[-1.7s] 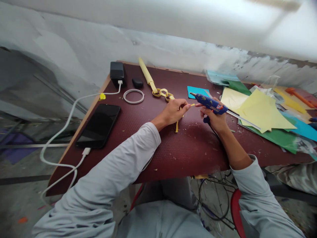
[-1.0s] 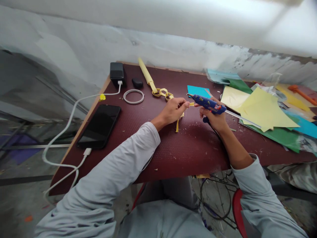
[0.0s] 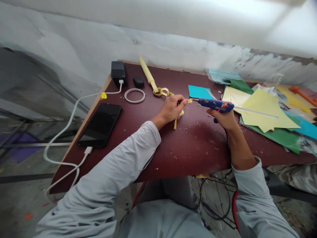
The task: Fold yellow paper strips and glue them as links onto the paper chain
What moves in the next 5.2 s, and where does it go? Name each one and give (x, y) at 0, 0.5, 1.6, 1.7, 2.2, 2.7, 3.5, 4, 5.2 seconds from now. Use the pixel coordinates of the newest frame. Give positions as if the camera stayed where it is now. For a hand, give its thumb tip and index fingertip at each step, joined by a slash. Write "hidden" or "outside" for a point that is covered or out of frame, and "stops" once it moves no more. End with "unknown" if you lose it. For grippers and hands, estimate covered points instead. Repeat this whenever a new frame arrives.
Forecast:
folded yellow paper strip: (176, 119) (176, 119) (174, 120) (174, 120) (174, 120) (174, 120) (187, 101) stops

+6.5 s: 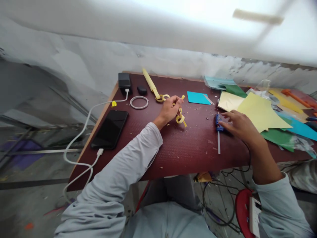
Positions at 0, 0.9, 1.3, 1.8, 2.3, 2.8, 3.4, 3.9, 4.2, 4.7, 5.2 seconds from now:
folded yellow paper strip: (181, 111) (184, 108) (187, 109) (189, 109) (191, 108) (192, 108) (191, 106) stops
left hand: (182, 99)/(183, 103) (180, 94)/(180, 98) (180, 95)/(181, 100) (186, 99)/(187, 103) (188, 102)/(188, 103) (188, 101)/(186, 106) (188, 102)/(186, 105) (189, 102)/(187, 105) (189, 103)/(188, 105) stops

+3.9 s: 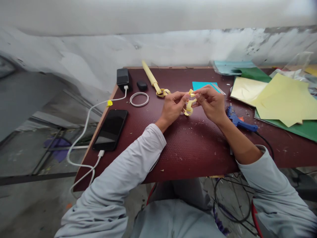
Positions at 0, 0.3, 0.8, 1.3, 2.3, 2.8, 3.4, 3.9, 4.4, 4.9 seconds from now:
yellow paper chain: (166, 93) (166, 93) (167, 93) (167, 93) (183, 111) (183, 112) (183, 113) stops
folded yellow paper strip: (192, 97) (193, 96) (193, 96) (193, 96) (193, 102) (192, 104) (192, 106) (192, 107) (193, 104) (193, 104)
left hand: (192, 94)/(191, 98) (192, 95)/(192, 98) (192, 97)/(193, 95) (192, 97)/(193, 95) (195, 99)/(192, 102) (195, 104)/(189, 106) (193, 106)/(188, 109) (195, 108)/(188, 112) (196, 105)/(189, 110) (196, 104)/(189, 108)
right hand: (197, 94)/(194, 94) (197, 94)/(194, 94) (197, 94)/(196, 95) (196, 96)/(197, 96) (195, 104)/(197, 103) (196, 105)/(194, 106) (194, 108)/(192, 103) (192, 109)/(193, 107) (191, 109)/(191, 105) (194, 107)/(193, 107)

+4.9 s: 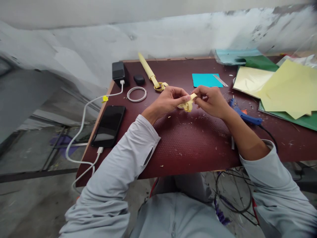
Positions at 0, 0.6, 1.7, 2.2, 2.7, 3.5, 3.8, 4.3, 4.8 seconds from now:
yellow paper chain: (185, 106) (185, 107) (184, 107) (184, 107) (184, 106) (180, 100) stops
left hand: (196, 97)/(189, 102) (196, 98)/(182, 92) (193, 98)/(181, 92) (191, 102)/(189, 102) (191, 102)/(188, 102) (196, 102)/(186, 95) (195, 103)/(186, 95) (193, 103)/(188, 97) (192, 103)/(190, 99)
right hand: (194, 100)/(193, 100) (193, 99)/(191, 98) (193, 103)/(192, 102) (193, 103)/(195, 104) (192, 102)/(194, 104) (190, 106)/(192, 101) (190, 106)/(194, 103) (189, 105)/(191, 101) (191, 98)/(194, 98)

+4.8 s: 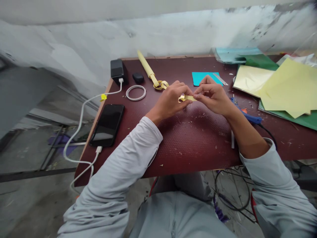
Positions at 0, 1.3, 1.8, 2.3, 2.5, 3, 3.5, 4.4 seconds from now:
yellow paper chain: (181, 99) (180, 98) (184, 104) (185, 105) (185, 104) (183, 103) (181, 100) (184, 102)
folded yellow paper strip: (190, 98) (192, 96) (193, 94) (191, 94) (191, 91) (188, 86) (183, 86) (189, 89)
left hand: (192, 102)/(190, 98) (191, 97)/(189, 97) (193, 94)/(188, 97) (192, 93)/(186, 98) (191, 90)/(186, 96) (185, 85)/(183, 91) (183, 82)/(179, 90) (188, 87)/(184, 94)
right hand: (191, 97)/(194, 97) (194, 95)/(193, 95) (192, 99)/(193, 97) (192, 95)/(194, 99) (192, 95)/(193, 97) (184, 106)/(186, 98) (188, 99)/(188, 91) (190, 95)/(193, 92)

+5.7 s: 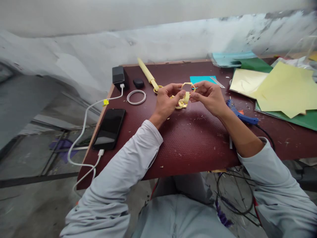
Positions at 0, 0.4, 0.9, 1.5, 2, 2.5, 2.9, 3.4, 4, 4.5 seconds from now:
yellow paper chain: (181, 103) (181, 103) (176, 98) (184, 100) (184, 98) (183, 99) (180, 99) (187, 91) stops
folded yellow paper strip: (188, 87) (189, 87) (194, 89) (199, 92) (199, 91) (193, 96) (201, 93) (216, 87) (213, 85) (212, 86)
left hand: (187, 91)/(185, 87) (188, 92)/(187, 84) (191, 98)/(187, 87) (192, 104)/(193, 93) (194, 103)/(191, 89) (187, 100)/(187, 96) (185, 105)/(185, 85) (165, 95)/(165, 88) (163, 93)/(166, 88) (170, 96)/(175, 82)
right hand: (190, 95)/(193, 88) (189, 96)/(192, 90) (190, 96)/(192, 94) (193, 94)/(195, 91) (192, 93)/(198, 91) (189, 102)/(190, 91) (195, 97)/(196, 92) (212, 90)/(212, 85) (214, 87)/(215, 83) (214, 87)/(215, 83)

